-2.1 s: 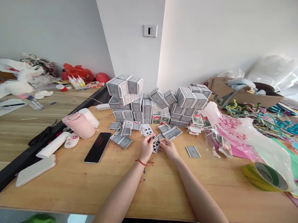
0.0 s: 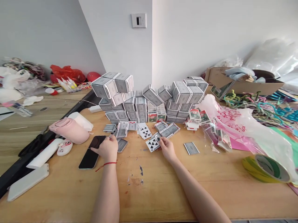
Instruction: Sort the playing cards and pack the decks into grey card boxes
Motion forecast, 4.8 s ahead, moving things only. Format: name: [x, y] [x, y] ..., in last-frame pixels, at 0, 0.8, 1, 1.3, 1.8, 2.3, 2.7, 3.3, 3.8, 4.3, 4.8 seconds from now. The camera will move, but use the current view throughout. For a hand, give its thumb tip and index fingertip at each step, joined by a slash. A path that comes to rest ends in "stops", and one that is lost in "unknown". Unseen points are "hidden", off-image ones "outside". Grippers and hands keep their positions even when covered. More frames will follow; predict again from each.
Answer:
left hand: [112, 137]/[112, 142] [149, 141]/[149, 144] [151, 142]/[152, 144] [151, 142]/[154, 142] [150, 142]/[152, 144] [147, 139]/[151, 140] [148, 140]/[146, 146] [148, 142]/[149, 141] [147, 142]/[149, 142] unknown
right hand: [159, 140]/[157, 141] [160, 139]/[158, 138] [159, 140]/[158, 143] [158, 142]/[157, 141] [157, 143]/[158, 143] [158, 141]/[159, 142] [156, 143]/[157, 144] [156, 142]/[157, 141] [156, 143]/[156, 142] [155, 144]/[156, 143] [155, 143]/[153, 145]

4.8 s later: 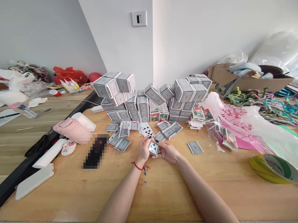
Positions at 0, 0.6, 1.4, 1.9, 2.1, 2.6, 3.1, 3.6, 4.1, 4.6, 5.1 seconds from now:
folded playing cards with black pips and grey backs: [154, 148] [152, 146] [154, 147] [153, 147] [156, 149] [156, 149] [156, 144] [158, 145] [158, 145] [155, 141] [155, 139]
left hand: [151, 139]/[153, 143] [149, 138]/[154, 139] [155, 140]/[158, 140] [153, 139]/[156, 140] [155, 141]/[158, 142] [155, 140]/[159, 141] [154, 140]/[156, 138] [154, 143]/[156, 142] [151, 144]/[156, 140] [150, 140]/[150, 135] [150, 143]/[151, 135]
right hand: [158, 142]/[156, 145] [157, 143]/[155, 145] [157, 144]/[154, 149] [155, 145]/[152, 149] [156, 144]/[154, 150] [157, 144]/[154, 148] [160, 141]/[156, 142] [161, 140]/[159, 141] [163, 141]/[161, 142] [160, 141]/[160, 138] [161, 141]/[157, 141]

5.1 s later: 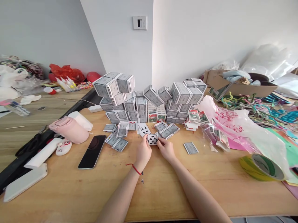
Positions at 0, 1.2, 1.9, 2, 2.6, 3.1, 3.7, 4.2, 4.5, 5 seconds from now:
left hand: [147, 143]/[149, 135] [148, 137]/[150, 134] [153, 143]/[154, 142] [152, 143]/[153, 143] [151, 143]/[153, 135] [151, 142]/[153, 137] [152, 141]/[153, 138] [154, 143]/[154, 139] [155, 143]/[155, 139] [156, 147]/[156, 140]
right hand: [158, 142]/[155, 142] [158, 136]/[155, 135] [158, 136]/[156, 135] [158, 136]/[156, 135] [157, 137]/[155, 135] [155, 138]/[154, 136] [154, 140]/[153, 136] [153, 141]/[155, 137] [153, 142]/[157, 137] [154, 143]/[158, 138]

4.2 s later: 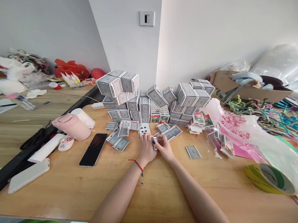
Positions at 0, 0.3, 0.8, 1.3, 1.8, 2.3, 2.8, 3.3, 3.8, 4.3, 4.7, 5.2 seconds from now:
folded playing cards with black pips and grey backs: [155, 143] [156, 143] [156, 144] [160, 141] [160, 140] [159, 139] [160, 138] [158, 142] [155, 141] stops
left hand: [155, 144]/[156, 140] [156, 145]/[156, 141] [157, 149]/[158, 142] [160, 145]/[160, 133] [158, 142]/[160, 133] [159, 143]/[159, 132] [158, 142]/[159, 133] [150, 139]/[154, 139] [153, 146]/[154, 137] [156, 150]/[155, 138] [155, 147]/[155, 136] [153, 148]/[153, 136]
right hand: [155, 143]/[157, 139] [154, 144]/[159, 139] [156, 145]/[160, 140] [160, 141]/[160, 135] [160, 137]/[160, 134] [161, 136]/[161, 132] [160, 139]/[160, 133] [154, 149]/[161, 135] [157, 145]/[160, 137] [157, 147]/[156, 137] [159, 142]/[154, 138] [158, 142]/[155, 147]

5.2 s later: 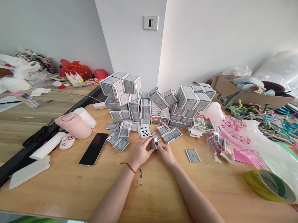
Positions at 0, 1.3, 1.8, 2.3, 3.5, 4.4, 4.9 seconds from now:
folded playing cards with black pips and grey backs: [154, 144] [154, 144] [153, 145] [157, 146] [155, 148] [157, 147] [158, 152]
eight of clubs playing card: [145, 131] [145, 131] [145, 131] [145, 131] [145, 131] [146, 133] [159, 142]
left hand: [152, 149]/[154, 138] [150, 149]/[153, 139] [152, 150]/[154, 139] [154, 146]/[155, 140] [152, 143]/[152, 150] [145, 139]/[147, 136] [155, 147]/[160, 145]
right hand: [158, 144]/[154, 149] [155, 148]/[152, 146] [156, 148]/[153, 150] [159, 144]/[158, 147] [159, 144]/[156, 149] [162, 142]/[160, 142] [163, 141]/[161, 147]

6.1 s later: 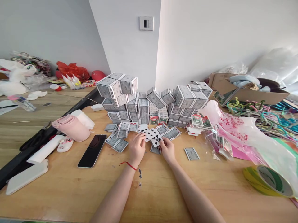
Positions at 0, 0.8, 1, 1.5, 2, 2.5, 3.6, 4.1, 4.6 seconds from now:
black-pip playing card: [148, 135] [149, 139] [147, 138] [147, 138] [148, 138] [147, 141] [148, 141] [149, 142] [160, 142]
left hand: [144, 140]/[147, 138] [150, 142]/[150, 137] [150, 141]/[149, 139] [148, 141]/[147, 145] [149, 141]/[149, 146] [148, 140]/[149, 142] [147, 140]/[150, 141] [149, 143]/[152, 142] [151, 143]/[153, 142]

